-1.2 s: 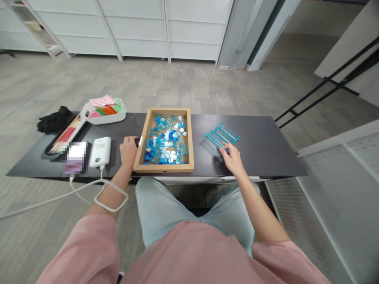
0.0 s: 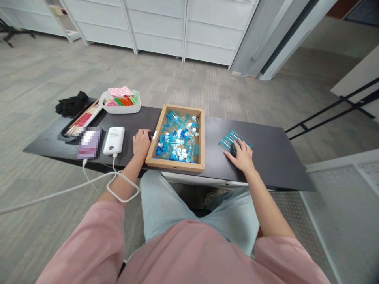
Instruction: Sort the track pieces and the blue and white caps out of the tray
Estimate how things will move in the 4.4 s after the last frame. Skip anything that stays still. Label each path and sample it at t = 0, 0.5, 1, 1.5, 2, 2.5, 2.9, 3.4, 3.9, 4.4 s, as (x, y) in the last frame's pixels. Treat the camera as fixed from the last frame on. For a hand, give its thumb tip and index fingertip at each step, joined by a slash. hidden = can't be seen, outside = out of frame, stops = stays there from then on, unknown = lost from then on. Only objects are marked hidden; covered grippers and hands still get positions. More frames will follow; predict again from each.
straight clear blue track piece: (228, 145) (225, 143) (222, 144) (192, 128) hidden hidden hidden hidden hidden hidden
straight clear blue track piece: (235, 142) (235, 142) (235, 142) (235, 142) (226, 140) (230, 140) (213, 123) hidden hidden hidden
straight clear blue track piece: (242, 140) (242, 140) (242, 140) (242, 140) (242, 140) (242, 140) (242, 140) (229, 138) (224, 137) hidden
right hand: (227, 152)/(228, 144) (226, 146)/(222, 143) (223, 147)/(218, 142) (197, 133)/(192, 128) (222, 143)/(222, 135) (235, 144)/(232, 144) (214, 127)/(212, 125) (223, 139)/(227, 132) (227, 143)/(222, 137) (207, 151)/(202, 146)

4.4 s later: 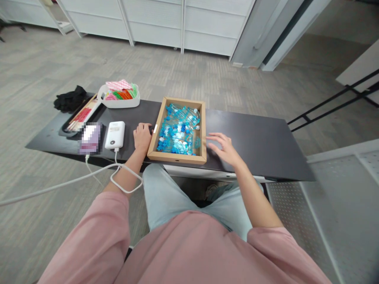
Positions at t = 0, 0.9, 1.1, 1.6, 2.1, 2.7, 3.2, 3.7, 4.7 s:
right hand: (208, 144)/(203, 139) (245, 146)/(249, 140) (245, 145)/(249, 140) (245, 145)/(249, 140) (245, 145)/(250, 140) (245, 144)/(250, 140) (246, 145)/(250, 141) (246, 146)/(249, 140) (178, 152)/(178, 149)

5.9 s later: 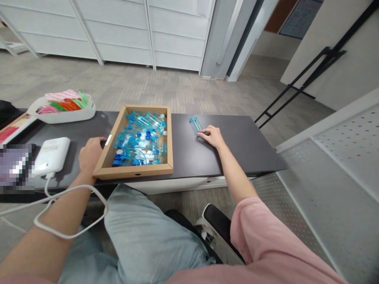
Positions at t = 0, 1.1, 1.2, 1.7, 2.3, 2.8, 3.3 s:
straight clear blue track piece: hidden (124, 125) (128, 122) (171, 118) (213, 117) (208, 125) (202, 125)
right hand: (197, 133)/(198, 133) (148, 125)/(156, 124) (153, 121)/(160, 121) (184, 120)/(187, 120) (214, 123)/(219, 123) (209, 128)/(208, 125) (200, 131)/(199, 127)

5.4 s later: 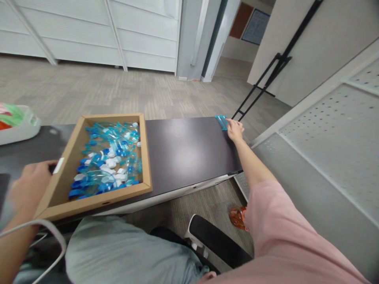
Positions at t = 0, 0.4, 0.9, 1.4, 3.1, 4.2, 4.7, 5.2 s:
straight clear blue track piece: hidden hidden (121, 134) (154, 131) (217, 121) stops
wavy clear blue track piece: hidden hidden hidden hidden hidden (117, 151) (123, 115) (184, 134)
left hand: (72, 169)/(67, 160) (58, 167)/(59, 164) (59, 168)/(67, 161) (61, 167)/(61, 164) (62, 176)/(58, 162) (60, 169)/(65, 162) (57, 169)/(63, 163) (57, 169)/(58, 165)
right hand: (227, 124)/(225, 120) (153, 128)/(150, 123) (128, 134)/(125, 131) (161, 139)/(157, 135) (217, 129)/(218, 126) (110, 159)/(116, 148) (133, 129)/(130, 115) (186, 139)/(185, 135)

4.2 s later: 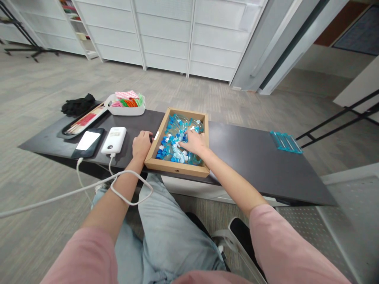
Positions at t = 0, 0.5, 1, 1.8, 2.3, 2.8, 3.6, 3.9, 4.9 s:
wavy clear blue track piece: (189, 138) (206, 113) (238, 141) (241, 135) (244, 136) stops
wavy clear blue track piece: hidden hidden hidden hidden (195, 140) (213, 122) (253, 137) (244, 137) (256, 137)
right hand: (179, 142)/(183, 136) (203, 125)/(203, 114) (239, 146)/(237, 142) (234, 136)/(234, 131) (192, 144)/(192, 142) (209, 136)/(207, 129) (256, 142)/(251, 138) (249, 141)/(244, 138) (241, 138)/(240, 135)

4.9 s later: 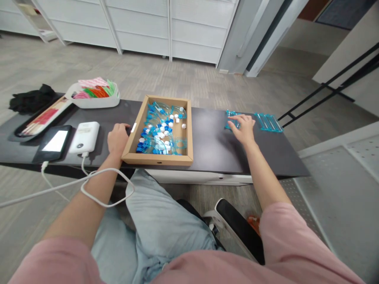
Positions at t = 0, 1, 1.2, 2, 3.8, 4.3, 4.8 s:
curved clear blue track piece: (232, 125) (230, 134) (275, 148) (290, 150) (280, 148) (279, 149) (280, 146)
right hand: (226, 122)/(225, 120) (233, 133)/(229, 133) (280, 148)/(273, 147) (295, 140)/(289, 137) (283, 153)/(283, 145) (281, 149)/(279, 146) (279, 144)/(276, 141)

